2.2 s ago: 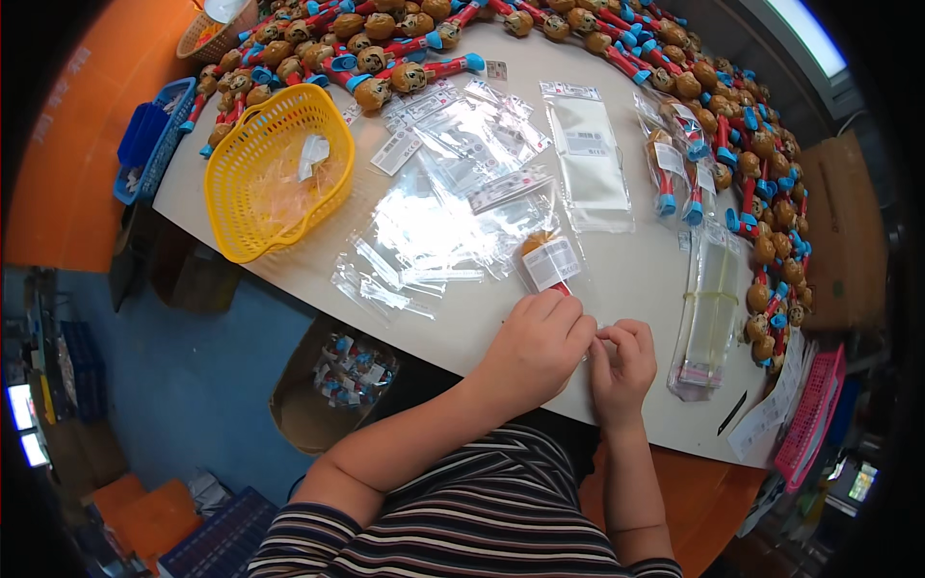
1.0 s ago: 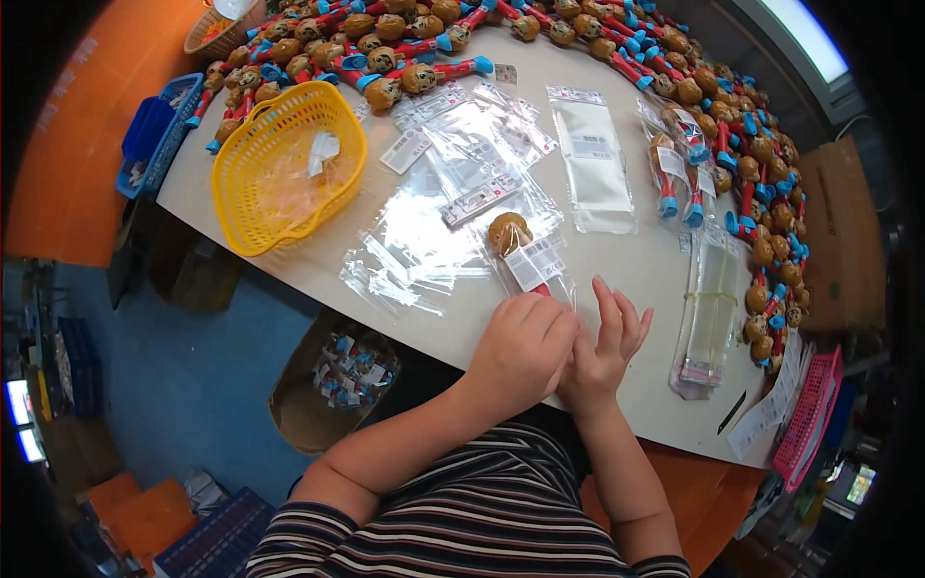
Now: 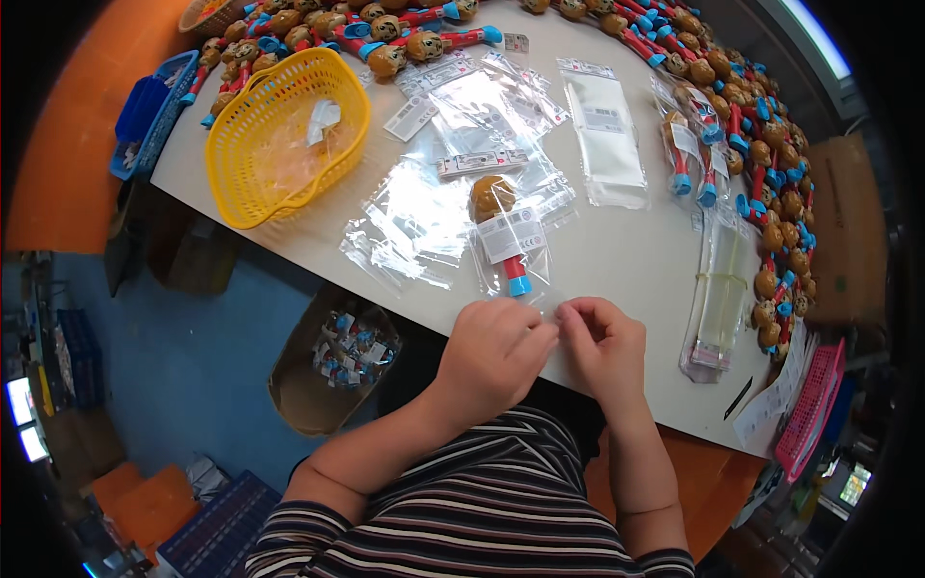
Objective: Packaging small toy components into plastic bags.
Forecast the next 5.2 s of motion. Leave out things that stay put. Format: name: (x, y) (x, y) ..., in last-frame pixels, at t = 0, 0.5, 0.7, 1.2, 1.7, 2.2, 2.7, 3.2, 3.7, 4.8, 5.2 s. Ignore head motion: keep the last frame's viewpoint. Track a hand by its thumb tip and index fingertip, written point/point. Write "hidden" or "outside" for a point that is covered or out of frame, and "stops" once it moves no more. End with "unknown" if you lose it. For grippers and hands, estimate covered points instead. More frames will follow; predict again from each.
brown-headed toy with red handle: (504, 237) (511, 239) (514, 239) (507, 240) (514, 237) (526, 233) (526, 233) (526, 233) (526, 233) (528, 234) (520, 242)
clear plastic bag with label: (506, 231) (513, 232) (517, 232) (511, 233) (516, 231) (533, 227) (533, 227) (533, 227) (533, 227) (532, 231) (523, 240)
left hand: (548, 343)/(552, 330) (543, 347)/(548, 328) (542, 343)/(539, 328) (533, 342)/(540, 322) (513, 335)/(507, 332) (511, 305)/(516, 303) (505, 271)/(508, 247) (435, 165)/(436, 118) (296, 144)/(292, 110) (490, 320)/(499, 310) (494, 314)/(489, 313)
right hand: (562, 316)/(569, 304) (569, 307)/(561, 309) (572, 304)/(562, 306) (554, 315)/(547, 313) (560, 305)/(559, 300) (599, 321)/(626, 285) (685, 168)/(680, 177) (439, 152)/(431, 152) (605, 320)/(601, 300) (567, 327)/(573, 317) (567, 306)/(573, 321)

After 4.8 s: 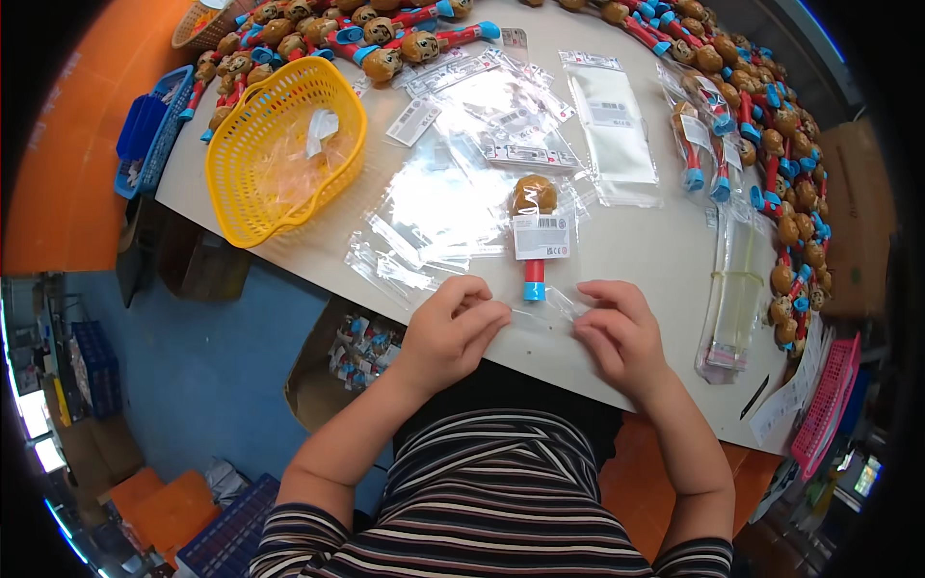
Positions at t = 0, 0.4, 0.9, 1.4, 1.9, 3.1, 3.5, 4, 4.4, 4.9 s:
brown-headed toy with red handle: (535, 238) (528, 247) (542, 245) (552, 256) (558, 261) (742, 116) stops
clear plastic bag with label: (539, 236) (530, 245) (546, 241) (555, 250) (555, 253) (740, 104) stops
clear plastic bag with label: hidden hidden hidden hidden hidden (538, 172) (530, 162) (525, 159) (522, 154) (522, 180)
left hand: (500, 327)/(509, 317) (504, 321)/(499, 320) (513, 315)/(492, 273) (554, 275)/(531, 236) (567, 242)/(548, 213) (555, 240)/(554, 225) (559, 243)/(559, 222) (537, 223)/(535, 214) (535, 209)/(533, 203) (527, 224)/(523, 218)
right hand: (579, 331)/(585, 321) (579, 310)/(584, 325) (585, 304)/(591, 290) (563, 329)/(567, 283) (579, 313)/(587, 280) (592, 203)/(566, 225) (596, 228)/(583, 233) (612, 232)/(608, 242) (605, 237)/(592, 245) (567, 239)/(557, 229)

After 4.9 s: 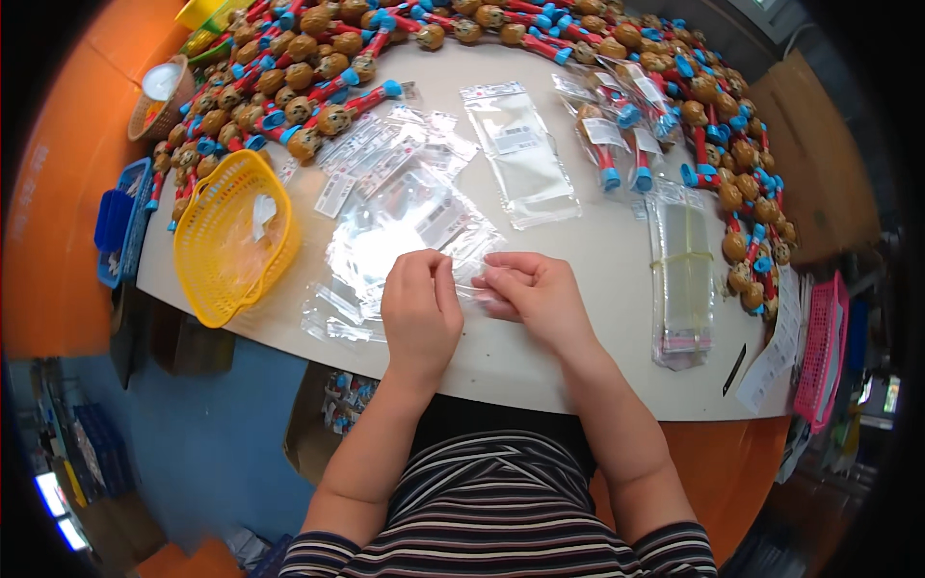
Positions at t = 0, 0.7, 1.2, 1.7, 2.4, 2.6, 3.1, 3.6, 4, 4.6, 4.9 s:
brown-headed toy with red handle: (733, 214) (740, 207) (586, 287) (604, 298) (547, 320) (537, 326) (516, 316) (489, 289) (477, 282) (469, 272) (471, 275)
clear plastic bag with label: (438, 225) (442, 240) (448, 237) (445, 235) (468, 243) (501, 235) (474, 248) (484, 257) stops
left hand: (447, 265)/(442, 261) (470, 302)/(476, 290) (485, 295)/(490, 287) (484, 291)/(487, 285) (516, 298)/(518, 288) (523, 308)/(529, 295) (519, 313)/(526, 299) (525, 334)/(530, 322) (521, 340)/(525, 326) (516, 358)/(517, 342) (532, 360)/(530, 344)
right hand: (490, 270)/(485, 262) (735, 207)/(747, 182) (572, 306)/(585, 270) (613, 311)/(623, 299) (555, 330)/(560, 318) (543, 330)/(552, 315) (533, 343)/(549, 310) (533, 347)/(550, 323) (527, 332)/(546, 299) (540, 329)/(538, 326) (540, 326)/(530, 333)

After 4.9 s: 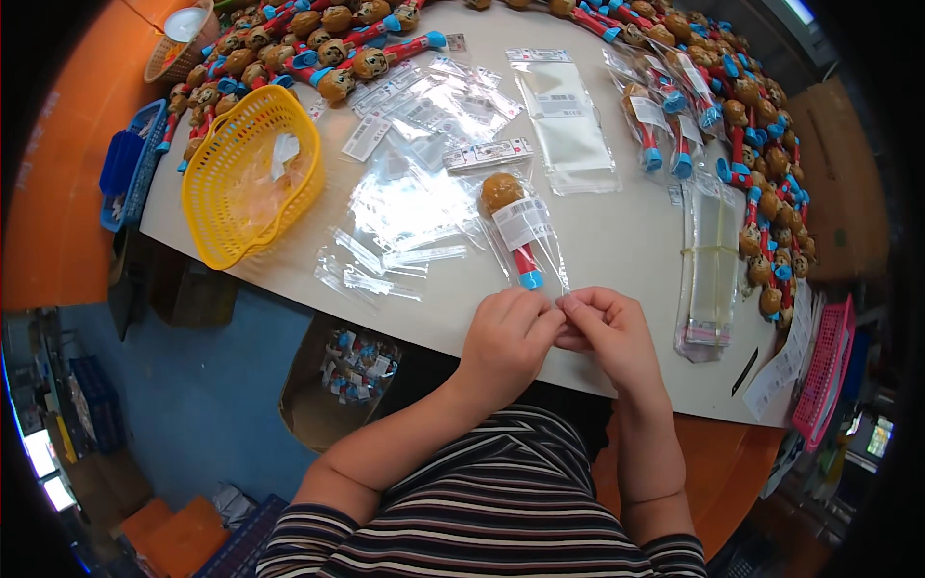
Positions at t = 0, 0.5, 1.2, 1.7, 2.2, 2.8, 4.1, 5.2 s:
brown-headed toy with red handle: (516, 231) (533, 223) (521, 223) (516, 226) (524, 220) (542, 223) (546, 236) (641, 81)
clear plastic bag with label: (519, 224) (534, 215) (525, 213) (521, 212) (529, 207) (549, 214) (551, 229) (641, 67)
left hand: (558, 333)/(560, 316) (521, 332)/(514, 325) (534, 329)/(531, 324) (555, 331)/(554, 314) (470, 300)/(469, 305) (220, 172)/(213, 167) (517, 297)/(509, 305) (521, 278)/(512, 254)
right hand: (570, 298)/(558, 304) (581, 285)/(570, 290) (574, 289)/(566, 291) (566, 299)/(561, 300) (577, 288)/(572, 292) (587, 300)/(582, 292) (584, 298)/(581, 301) (681, 95)/(674, 98)

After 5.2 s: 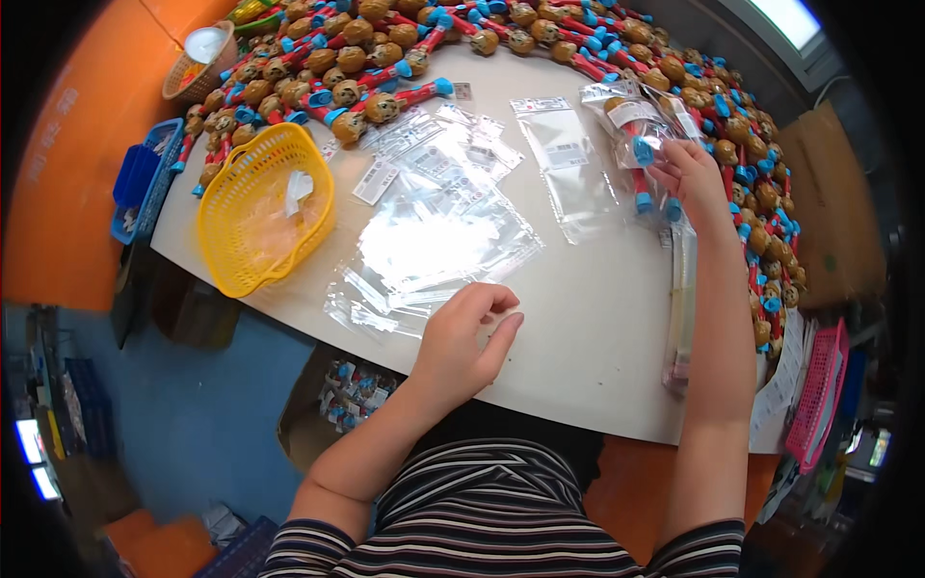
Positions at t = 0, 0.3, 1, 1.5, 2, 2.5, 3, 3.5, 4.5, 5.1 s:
brown-headed toy with red handle: (630, 130) (574, 127) stops
clear plastic bag with label: (630, 116) (577, 116) stops
brown-headed toy with red handle: (730, 215) (730, 215) (730, 215) (730, 215) (730, 215) (730, 215) (730, 215) (749, 232) (565, 312) (518, 322)
clear plastic bag with label: hidden hidden (445, 212) (445, 223) (453, 245) (462, 227) (454, 223) (469, 242) (444, 253) (479, 269)
left hand: (513, 321)/(506, 298) (451, 243)/(436, 223) (467, 267)/(464, 251) (477, 288)/(472, 281) (496, 299)/(483, 271) (482, 288)/(471, 254) (469, 289)/(472, 275) (485, 304)/(499, 290) (515, 292)/(518, 281) (546, 325)/(552, 312)
right hand: (669, 139)/(662, 142) (661, 150)/(669, 151) (491, 234)/(483, 243) (492, 241)/(478, 257) (497, 260)/(498, 279) (504, 282)/(489, 277) (596, 258)/(592, 255) (727, 206)/(729, 226) (581, 340)/(587, 327) (544, 353)/(560, 332)

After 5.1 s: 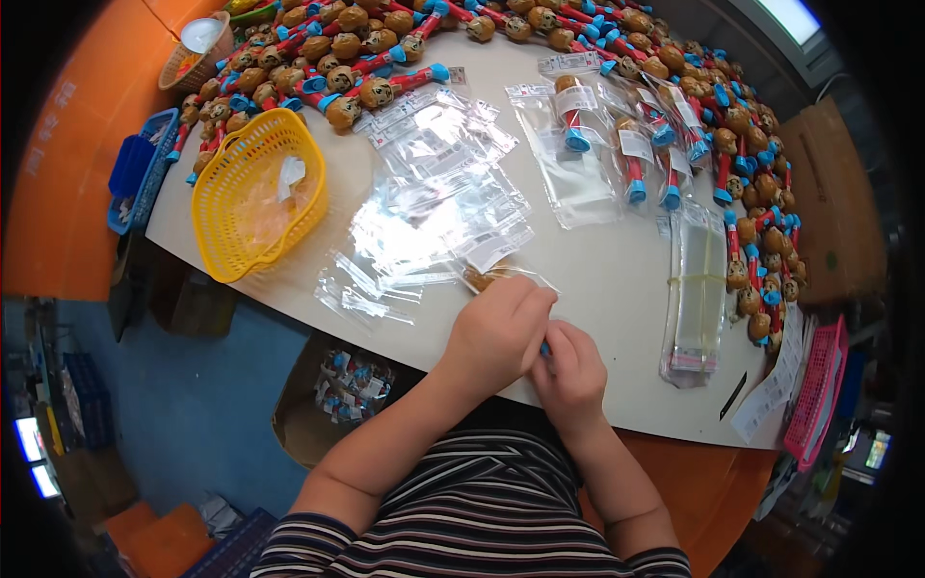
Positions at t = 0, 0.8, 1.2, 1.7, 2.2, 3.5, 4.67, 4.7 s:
brown-headed toy with red handle: (513, 306) (484, 259) (472, 246) (464, 241) (465, 245) (482, 237) stops
clear plastic bag with label: (474, 253) (477, 248) (474, 240) (467, 235) (469, 237) (486, 228) stops
left hand: (542, 311)/(548, 297) (519, 330)/(525, 314) (510, 326)/(518, 310) (499, 332)/(503, 316) (521, 338)/(518, 330) (365, 300)/(362, 302) (462, 327)/(481, 309) (462, 326)/(480, 308)
right hand: (540, 340)/(556, 319) (532, 315)/(555, 280) (509, 303)/(529, 274) (528, 312)/(532, 302) (529, 313)/(523, 321) (542, 299)/(535, 311) (538, 313)/(527, 302) (539, 314)/(528, 301)

